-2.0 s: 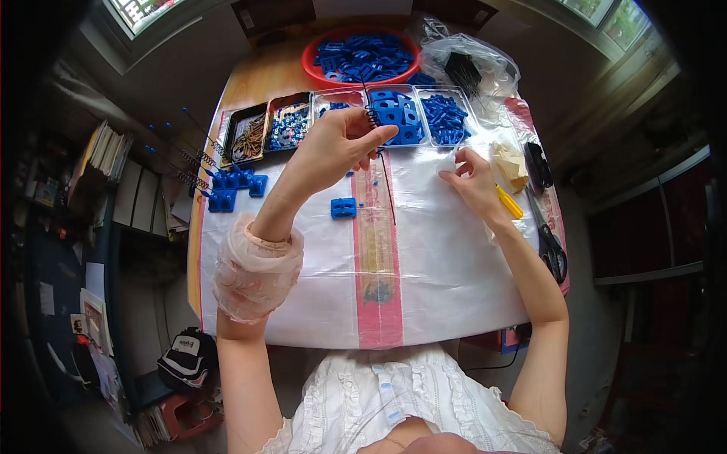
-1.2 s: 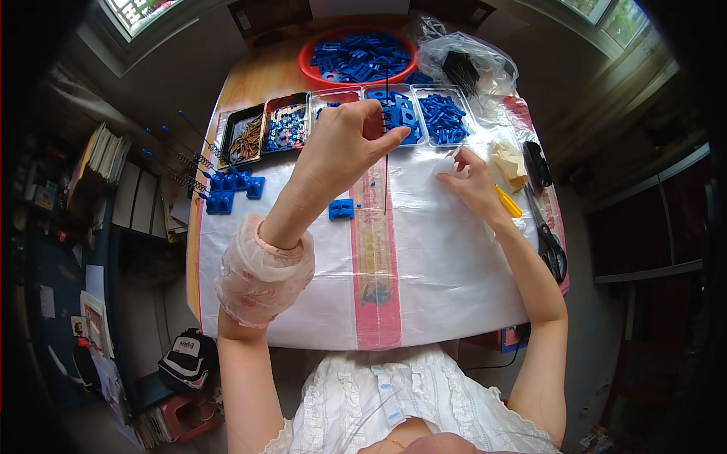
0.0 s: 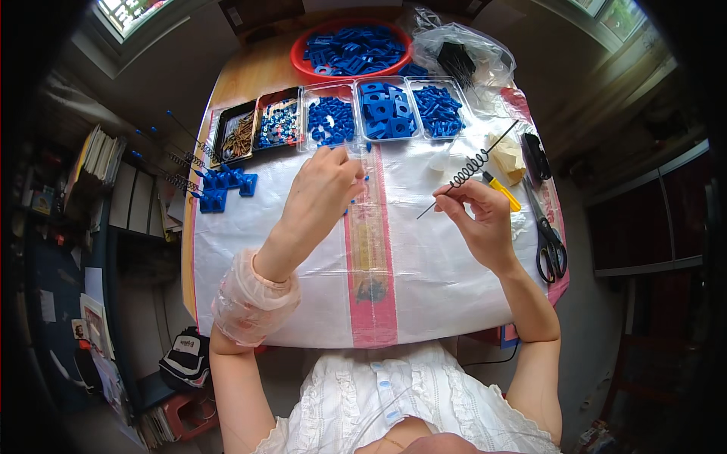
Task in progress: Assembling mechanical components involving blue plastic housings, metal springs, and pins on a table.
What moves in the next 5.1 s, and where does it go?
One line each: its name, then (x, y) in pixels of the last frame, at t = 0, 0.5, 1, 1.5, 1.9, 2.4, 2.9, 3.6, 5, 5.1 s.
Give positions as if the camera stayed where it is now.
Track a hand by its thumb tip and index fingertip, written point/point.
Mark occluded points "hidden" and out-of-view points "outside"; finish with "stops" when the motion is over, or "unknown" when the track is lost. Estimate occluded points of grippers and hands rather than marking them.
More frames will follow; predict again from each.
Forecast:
thin black rod with coil spring: (468, 170) (472, 177) (497, 180) (505, 194) (502, 217) (492, 231) stops
tiny blue end cap: (352, 202) (373, 212) (393, 223) (412, 232) stops
left hand: (363, 190)/(357, 178) (346, 203)/(346, 199) (401, 240)/(399, 239) (411, 236)/(416, 233) stops
right hand: (439, 202)/(436, 197) (442, 206)/(440, 200) (456, 204)/(455, 196) (458, 214)/(455, 211) (450, 223)/(448, 221) (440, 229)/(442, 224) stops

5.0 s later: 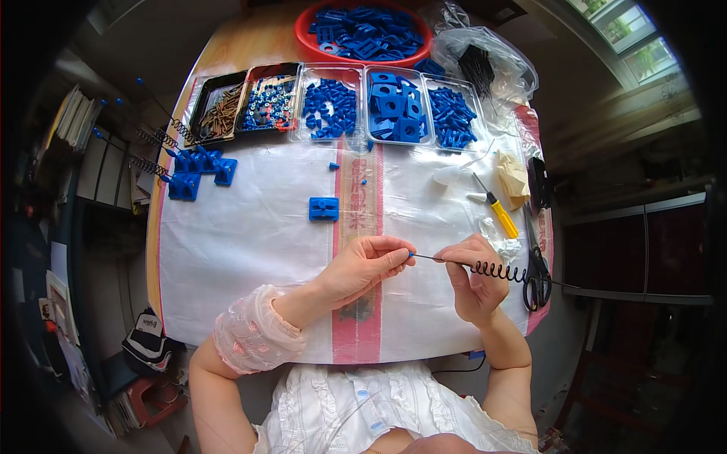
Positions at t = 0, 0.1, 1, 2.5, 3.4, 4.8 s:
thin black rod with coil spring: (496, 270) (497, 270) hidden (496, 270) (488, 260) (418, 220)
left hand: (403, 251)/(413, 250) (403, 251)/(414, 250) (403, 252)/(414, 251) (403, 253)/(413, 251) (402, 250)/(415, 242) (409, 232)/(420, 219)

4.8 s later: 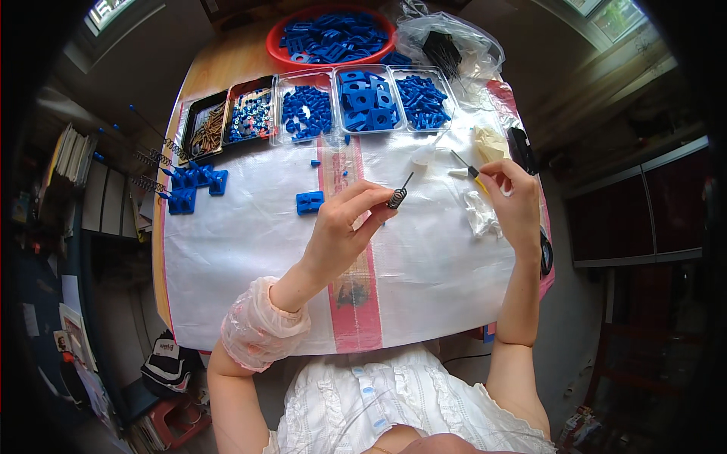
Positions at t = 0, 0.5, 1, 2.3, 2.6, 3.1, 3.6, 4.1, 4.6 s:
crumpled white tissue: (480, 215) (469, 207) hidden (410, 231) (412, 228) (409, 232) (415, 224) (470, 209) (491, 222)
right hand: (481, 179)/(484, 172) (471, 200)/(474, 194) (411, 222)/(410, 217) (393, 227)/(395, 221) (395, 225)/(399, 219) (391, 231)/(393, 226) (397, 224)/(397, 219) (466, 201)/(471, 203) (390, 222)/(391, 215)

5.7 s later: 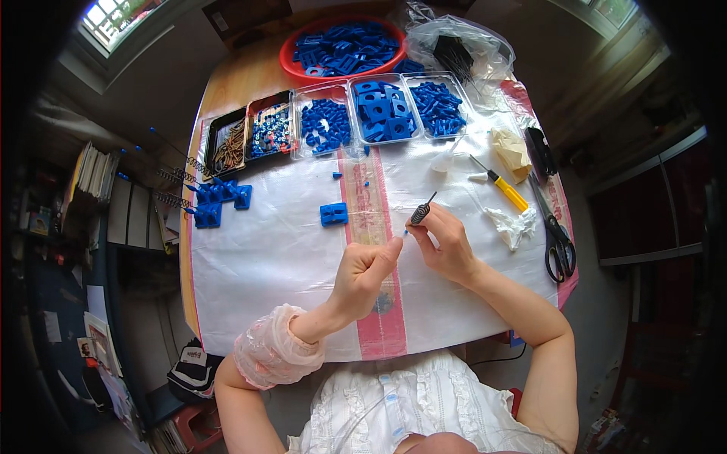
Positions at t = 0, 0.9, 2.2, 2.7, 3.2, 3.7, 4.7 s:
blue plastic cone piece: (336, 176) (336, 176) (336, 176) (337, 168) (416, 170) (424, 172) hidden
left hand: (395, 239)/(368, 280) (367, 223)/(370, 251) (312, 183)/(314, 175) (337, 175)/(339, 165) (403, 174)/(419, 155) (417, 178)/(434, 146) (415, 196)/(464, 154)

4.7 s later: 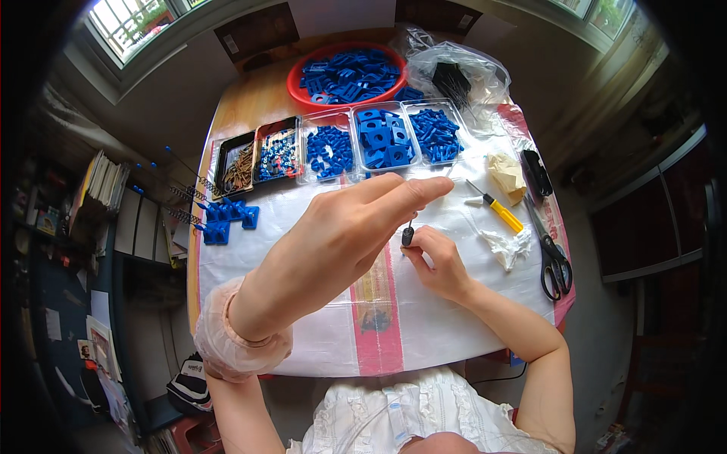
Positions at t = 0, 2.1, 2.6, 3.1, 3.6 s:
thin black rod with coil spring: (408, 235) (414, 224) stops
left hand: (406, 220)/(449, 181) (413, 223)/(415, 205) (413, 227)/(418, 202) (417, 226)/(420, 205) (392, 255)/(395, 242)

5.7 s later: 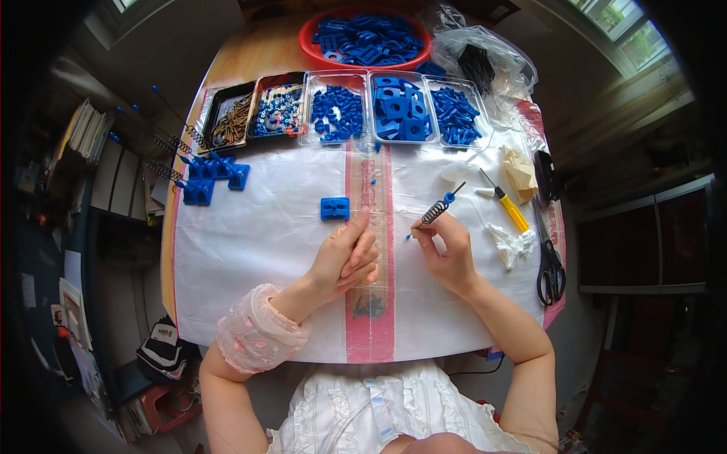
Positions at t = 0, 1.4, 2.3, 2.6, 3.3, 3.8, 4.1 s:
thin black rod with coil spring: (434, 212) (433, 202) (429, 198) (447, 198) (433, 207) stops
blue plastic cone piece: (449, 197) (447, 184) (443, 179) (465, 180) (448, 192) stops
left hand: (361, 208)/(354, 257) (414, 278)/(368, 269) (387, 300)/(343, 305) (92, 323)/(89, 330) (218, 344)/(209, 349) (219, 337)/(210, 341) (219, 337)/(211, 340)

